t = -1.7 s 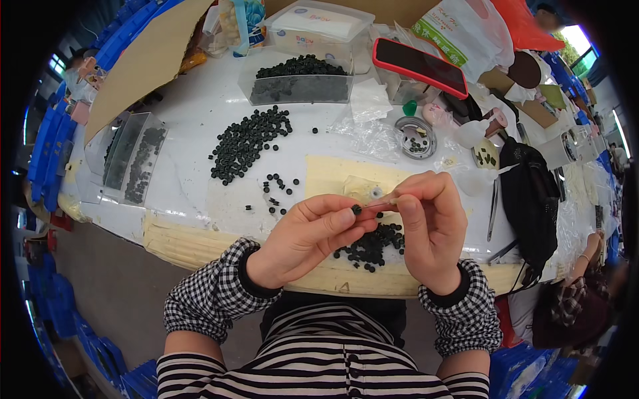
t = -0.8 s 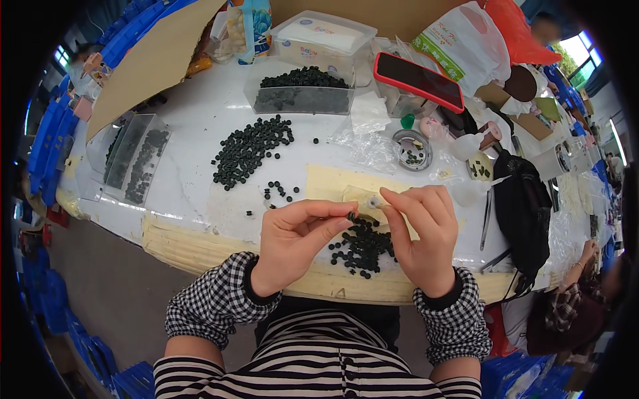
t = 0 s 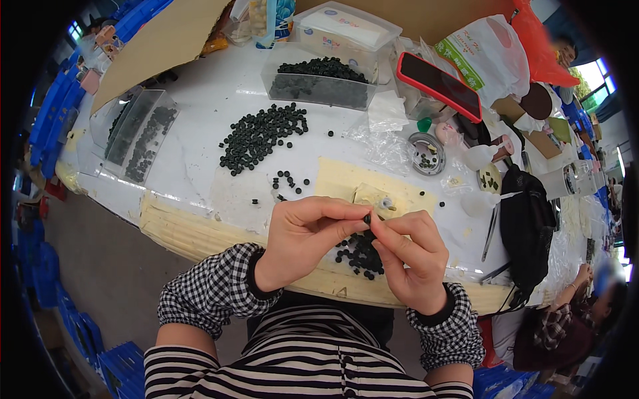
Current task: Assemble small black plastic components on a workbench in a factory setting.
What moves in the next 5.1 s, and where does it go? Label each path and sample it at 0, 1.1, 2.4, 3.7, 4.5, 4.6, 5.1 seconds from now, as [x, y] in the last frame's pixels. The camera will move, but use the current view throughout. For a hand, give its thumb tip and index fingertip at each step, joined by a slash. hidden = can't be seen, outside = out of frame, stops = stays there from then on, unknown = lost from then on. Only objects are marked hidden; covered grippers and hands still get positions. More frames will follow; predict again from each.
small black plastic component: [367, 218] [368, 219] [368, 219] hidden hidden [299, 206] [299, 206]
handful of black plastic components: hidden hidden hidden [324, 230] [297, 232] [308, 239] [336, 243]
left hand: [352, 226]/[364, 212] [354, 227]/[366, 210] [352, 228]/[365, 213] [317, 237]/[317, 229] [296, 207]/[321, 206] [308, 210]/[338, 213] [343, 219]/[367, 218]

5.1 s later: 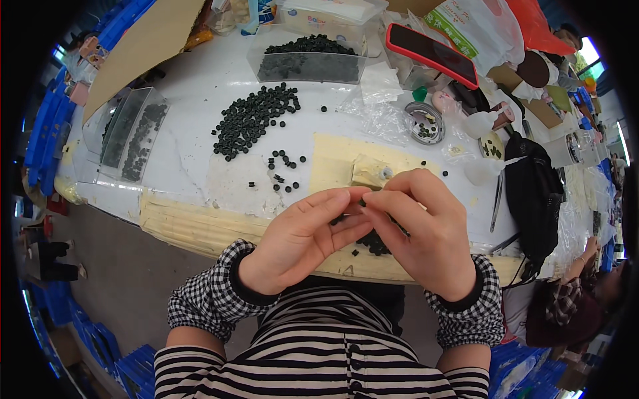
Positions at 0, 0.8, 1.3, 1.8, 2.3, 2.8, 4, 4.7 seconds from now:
handful of black plastic components: [336, 219] [307, 215] [325, 216] [351, 227] [357, 224] hidden hidden hidden
left hand: [342, 193]/[367, 190] [305, 198]/[323, 193] [326, 192]/[351, 190] [351, 199]/[377, 204] [362, 196]/[383, 206] [354, 197]/[376, 205] [356, 211]/[362, 188] [357, 213]/[364, 192]
right hand: [379, 212]/[374, 194] [393, 260]/[385, 242] [393, 239]/[387, 227] [382, 228]/[369, 195] [383, 221]/[380, 185] [380, 216]/[383, 200] [378, 225]/[375, 196] [377, 227]/[371, 200]

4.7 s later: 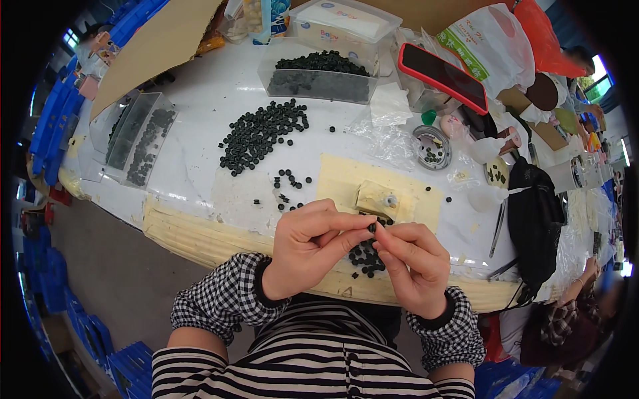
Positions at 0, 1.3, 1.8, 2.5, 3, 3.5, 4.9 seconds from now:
thin glue applicator needle: hidden [407, 216] [395, 220] [399, 199] stops
left hand: [359, 238]/[369, 219] [356, 223]/[376, 219] [358, 228]/[377, 223] [361, 231]/[367, 212] [359, 234]/[366, 215] stops
right hand: [378, 252]/[375, 228] [423, 220]/[434, 211] [411, 216]/[411, 211] [408, 200]/[416, 198] [386, 242]/[384, 219] [377, 247]/[375, 225] [377, 252]/[371, 228]

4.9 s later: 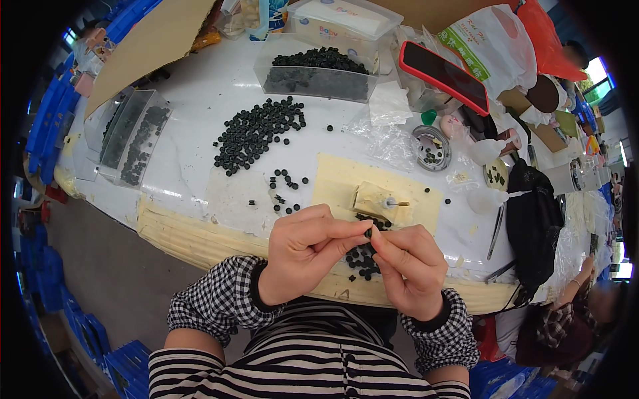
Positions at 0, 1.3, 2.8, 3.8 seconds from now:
small black plastic component: [368, 233] [291, 190] hidden hidden
left hand: [357, 241]/[369, 222] [287, 199]/[292, 181] [345, 215]/[367, 202] [357, 224]/[371, 235]
right hand: [374, 255]/[370, 231] [378, 254]/[392, 255] [383, 240]/[381, 223] [379, 241]/[380, 224]

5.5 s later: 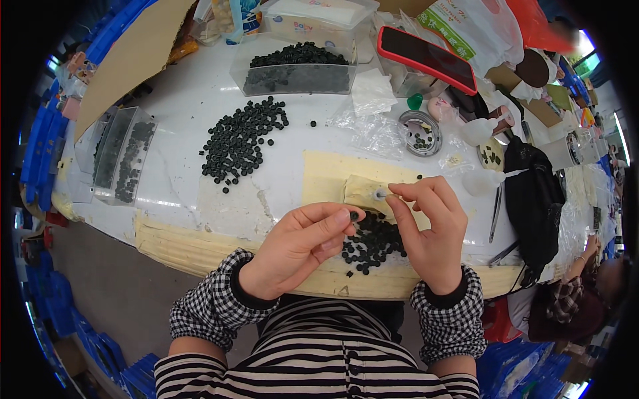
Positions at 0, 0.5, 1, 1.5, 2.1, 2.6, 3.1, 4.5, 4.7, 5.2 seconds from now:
thin glue applicator needle: [389, 195] [381, 216] [379, 217] [386, 194] stops
small black plastic component: [353, 215] [360, 222] [360, 222] [358, 229] stops
left hand: [339, 214]/[359, 213] [344, 220]/[361, 218] [344, 218]/[362, 217] [350, 239]/[352, 221] stops
right hand: [396, 202]/[402, 190] [401, 212]/[396, 204] [402, 211]/[397, 205] [390, 200]/[395, 186] [367, 248]/[362, 227] stops

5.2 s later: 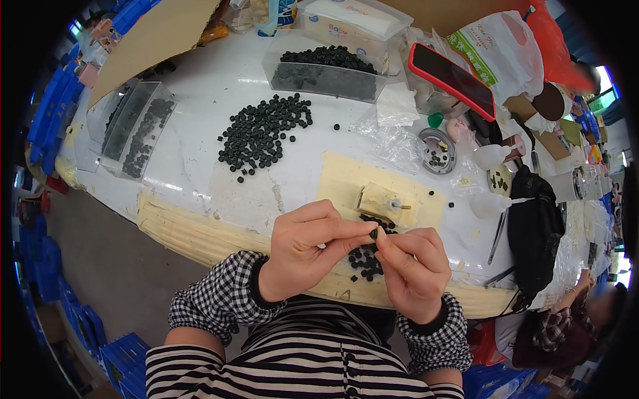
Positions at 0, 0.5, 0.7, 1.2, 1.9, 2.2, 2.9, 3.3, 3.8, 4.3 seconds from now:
thin glue applicator needle: [403, 206] [403, 206] [403, 206] [403, 206] [403, 206] [403, 206] [417, 232] [402, 239] [396, 241] [392, 239]
small black plastic component: [373, 234] [374, 235] [374, 235] [310, 188] [295, 176] stops
small black plastic component: hidden hidden hidden hidden hidden hidden [360, 225] [359, 233] [359, 240] [361, 243]

